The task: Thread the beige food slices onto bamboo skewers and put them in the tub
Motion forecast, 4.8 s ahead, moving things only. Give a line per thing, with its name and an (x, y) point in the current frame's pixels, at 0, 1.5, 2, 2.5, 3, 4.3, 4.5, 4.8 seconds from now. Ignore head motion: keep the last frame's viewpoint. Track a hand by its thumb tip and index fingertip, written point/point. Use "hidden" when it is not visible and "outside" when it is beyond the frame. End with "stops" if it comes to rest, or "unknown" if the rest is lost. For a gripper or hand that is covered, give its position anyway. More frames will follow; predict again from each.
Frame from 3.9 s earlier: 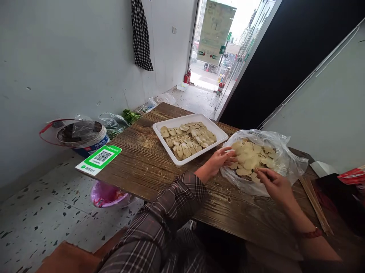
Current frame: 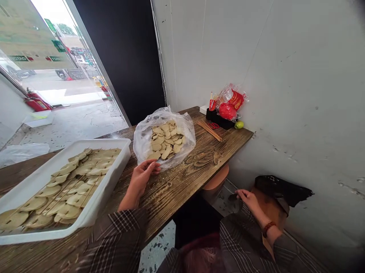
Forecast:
bamboo skewer: hidden hidden (202, 175) (211, 158) (198, 149) (170, 138) (173, 144) (172, 145)
left hand: (157, 162)/(157, 161) (157, 164)/(158, 163) (158, 165)/(158, 164) (158, 165)/(159, 165) (157, 165)/(158, 164) (157, 163)/(157, 163) (150, 160)/(149, 159) (153, 163)/(151, 161)
right hand: (238, 183)/(236, 183) (201, 169)/(197, 159) (207, 187)/(198, 180) (219, 154)/(212, 154) (198, 147)/(196, 151) (171, 139)/(168, 141) (170, 140)/(169, 143) (171, 143)/(170, 148)

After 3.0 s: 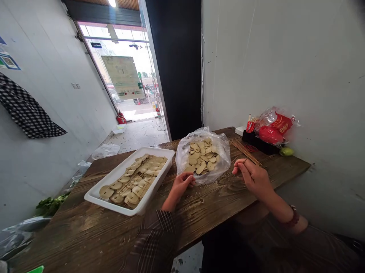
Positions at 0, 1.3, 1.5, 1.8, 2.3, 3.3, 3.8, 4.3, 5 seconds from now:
bamboo skewer: (237, 169) (208, 154) (209, 160) (208, 160) (209, 156) (201, 168) stops
beige food slice: hidden (194, 168) (194, 168) (194, 170) (200, 164) (195, 160) (197, 159) (197, 157) (198, 160)
left hand: (195, 176)/(194, 175) (195, 174)/(194, 174) (188, 170)/(187, 169) (189, 173)/(188, 171) (198, 163)/(194, 165) (193, 159)/(188, 160) (195, 159)/(190, 160) (198, 159)/(194, 161) (196, 159)/(193, 162)
right hand: (238, 166)/(234, 170) (208, 154)/(204, 155) (207, 155)/(205, 158) (207, 158)/(206, 163) (209, 154)/(207, 160) (205, 168)/(199, 169) (205, 168)/(199, 169) (205, 167)/(200, 168) (205, 167)/(202, 170)

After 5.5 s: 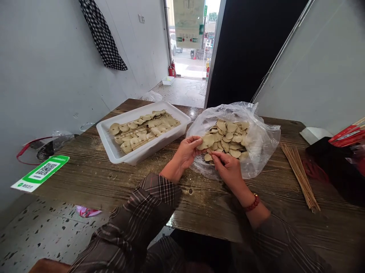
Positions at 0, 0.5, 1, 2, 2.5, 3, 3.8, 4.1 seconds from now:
beige food slice: (207, 142) (210, 143) (211, 143) (215, 145) (206, 138) (211, 141) (203, 137) (204, 137)
left hand: (205, 140)/(201, 141) (209, 142)/(204, 142) (211, 144)/(206, 144) (214, 145)/(214, 147) (208, 139)/(206, 138) (216, 145)/(214, 142) (202, 136)/(204, 135) (203, 136)/(204, 136)

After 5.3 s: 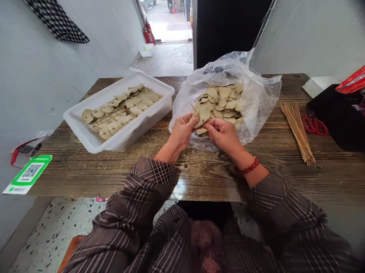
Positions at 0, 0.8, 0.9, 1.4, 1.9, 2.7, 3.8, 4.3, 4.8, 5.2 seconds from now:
bamboo skewer: (205, 124) (214, 114) (213, 116) (202, 127) (199, 130) (201, 128) stops
beige food slice: (202, 114) (203, 110) (204, 111) (196, 122) stops
beige food slice: hidden hidden (203, 125) (181, 108) (180, 108) (186, 111) (188, 113) (187, 112) (188, 112) (192, 111)
left hand: (204, 116)/(204, 117) (203, 128)/(204, 128) (200, 124)/(200, 125) (180, 107)/(178, 106) (179, 109)/(178, 106) (187, 112)/(186, 110) (186, 110)/(185, 111) (186, 111)/(183, 110) (185, 111)/(181, 111) (191, 113)/(187, 113)
right hand: (205, 125)/(205, 131) (214, 115)/(212, 122) (214, 115)/(212, 121) (203, 129)/(202, 135) (201, 133)/(201, 137) (203, 131)/(202, 135) stops

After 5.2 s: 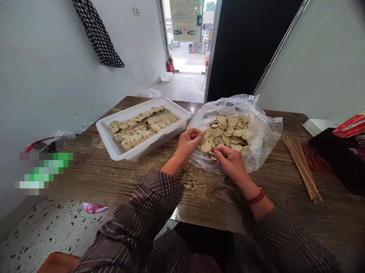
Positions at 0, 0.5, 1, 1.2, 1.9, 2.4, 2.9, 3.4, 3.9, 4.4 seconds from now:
bamboo skewer: (212, 148) (211, 149) (213, 149) (214, 150) (209, 145) (208, 146) (207, 147) (211, 146) (235, 132) (230, 132)
beige food slice: (208, 145) (208, 144) (209, 146) (210, 147) (205, 140) (204, 138) (202, 138) (210, 142) (235, 131) (230, 132)
beige food slice: (206, 134) (204, 134) (206, 137) (207, 138) (202, 133) (201, 130) (199, 131) (207, 135) (232, 123) (227, 124)
left hand: (206, 136)/(202, 135) (207, 135)/(209, 134) (211, 137)/(211, 136) (212, 138)/(211, 138) (201, 130)/(203, 131) (197, 125)/(202, 126) (201, 128)/(202, 127) (211, 135)/(212, 133) (215, 143)/(216, 140) (219, 153)/(221, 156)
right hand: (214, 151)/(212, 154) (212, 152)/(210, 156) (213, 150)/(215, 140) (216, 148)/(216, 142) (214, 149)/(210, 148) (212, 151)/(207, 150) (210, 152)/(206, 154) (212, 150)/(212, 156) (235, 136)/(231, 140) (231, 137)/(228, 142)

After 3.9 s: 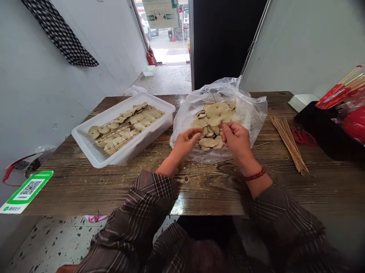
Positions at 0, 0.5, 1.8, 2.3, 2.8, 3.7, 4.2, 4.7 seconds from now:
bamboo skewer: (221, 120) (216, 121) (206, 143) stops
beige food slice: (220, 119) (216, 121) (206, 142) stops
beige food slice: (216, 111) (212, 113) (200, 137) stops
beige food slice: hidden hidden (179, 125) (182, 123) (181, 126) (184, 127) (188, 127) (191, 128)
left hand: (203, 134)/(204, 131) (209, 143)/(211, 146) (180, 124)/(179, 121) (184, 126)/(184, 123) (184, 125)/(183, 123) (184, 125)/(184, 124) (186, 126)/(186, 124) (189, 128)/(189, 121)
right hand: (221, 124)/(218, 129) (217, 126)/(215, 131) (211, 147)/(212, 152) (211, 147)/(211, 152) stops

